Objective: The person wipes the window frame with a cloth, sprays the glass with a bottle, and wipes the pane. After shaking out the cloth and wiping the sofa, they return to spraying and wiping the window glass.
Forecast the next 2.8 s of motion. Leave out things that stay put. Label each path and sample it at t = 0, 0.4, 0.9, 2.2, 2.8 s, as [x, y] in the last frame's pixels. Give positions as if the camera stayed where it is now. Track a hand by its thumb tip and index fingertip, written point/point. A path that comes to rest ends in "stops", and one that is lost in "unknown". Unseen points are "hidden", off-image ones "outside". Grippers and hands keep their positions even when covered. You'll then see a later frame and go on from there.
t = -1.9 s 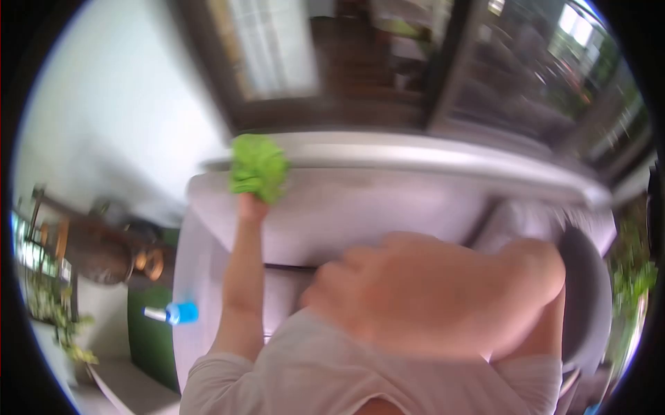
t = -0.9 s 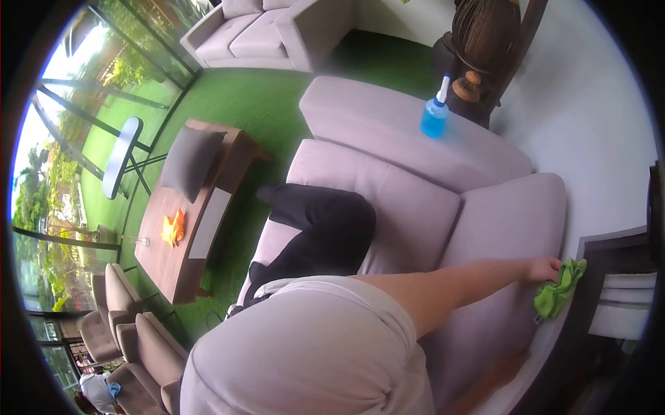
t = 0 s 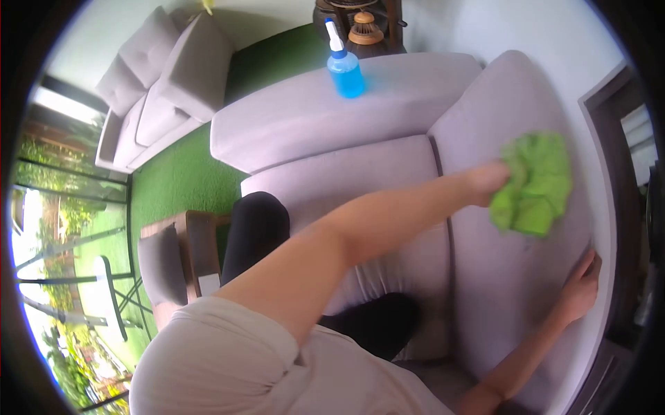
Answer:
green cloth: [532, 184] [352, 191] [355, 185] [172, 190] [205, 49]
left hand: [531, 167]/[540, 173] [356, 177]/[367, 182] [360, 169]/[371, 173] [173, 177]/[186, 171] [225, 15]/[245, 24]
right hand: [591, 248]/[595, 252] [595, 253]/[604, 258] [596, 259]/[599, 262] [256, 341]/[242, 338] [259, 369]/[245, 370]

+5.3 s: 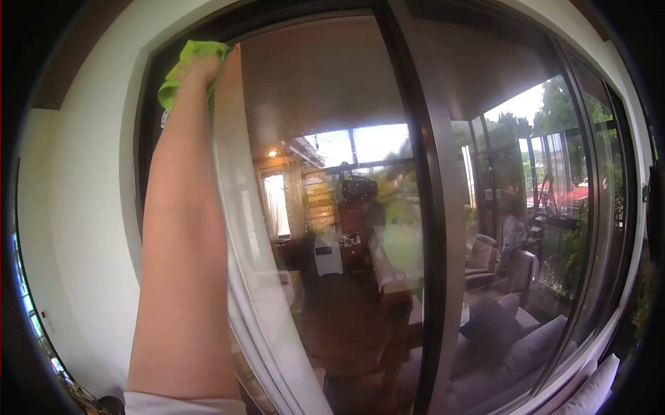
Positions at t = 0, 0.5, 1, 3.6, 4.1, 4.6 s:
green cloth: hidden hidden [388, 274] [191, 179] [368, 406] [344, 297]

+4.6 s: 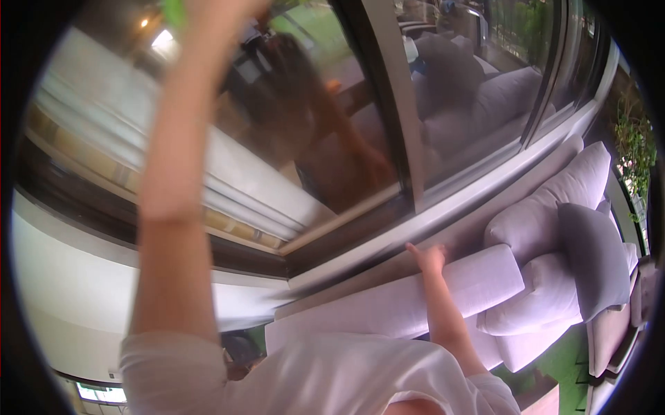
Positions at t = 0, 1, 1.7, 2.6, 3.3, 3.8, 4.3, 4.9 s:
green cloth: [175, 12] [294, 257] [298, 308] hidden [43, 137] [293, 246] [168, 83] [187, 113]
left hand: outside [298, 273]/[300, 261] [277, 296]/[296, 287] [287, 315]/[281, 311] [282, 317]/[282, 317] stops
right hand: [407, 244]/[445, 245] [408, 244]/[445, 243] [304, 306]/[303, 285] unknown

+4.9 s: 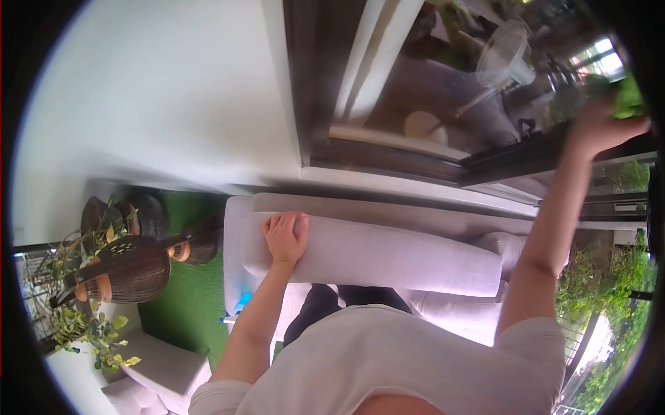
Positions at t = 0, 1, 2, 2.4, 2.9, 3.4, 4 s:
green cloth: [627, 99] [393, 159] [463, 261] [507, 251] [611, 160] [608, 167] [423, 264]
left hand: [304, 216]/[300, 215] [305, 218]/[302, 217] [308, 215]/[302, 211] [343, 226]/[332, 219] [414, 258]/[403, 243] [418, 261]/[411, 243] [278, 329]/[259, 334]

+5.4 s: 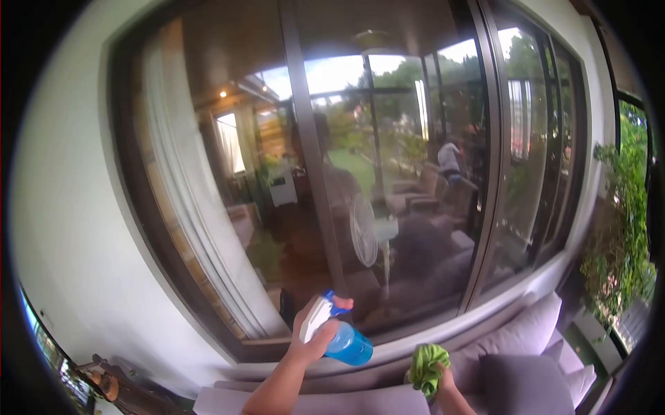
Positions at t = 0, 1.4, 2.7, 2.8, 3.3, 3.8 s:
green cloth: [428, 368] [460, 387] [461, 389] [461, 388] [465, 385] [508, 161]
blue spray bottle: [343, 339] [438, 177] [364, 395] [372, 396] [399, 389] [319, 412]
left hand: [334, 317]/[335, 297] [455, 126]/[447, 123] [383, 365]/[378, 362] [392, 368]/[387, 366] [412, 367]/[411, 362] [318, 402]/[317, 389]
right hand: [435, 361]/[425, 356] [470, 376]/[459, 374] [469, 378]/[458, 378] [469, 378]/[458, 378] [475, 373]/[463, 371] [506, 162]/[506, 154]

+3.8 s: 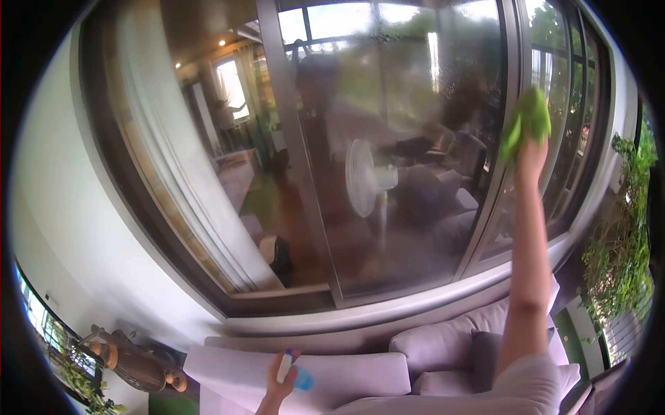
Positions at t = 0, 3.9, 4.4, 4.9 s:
green cloth: [527, 122] hidden hidden [501, 4]
blue spray bottle: [296, 376] hidden hidden [325, 330]

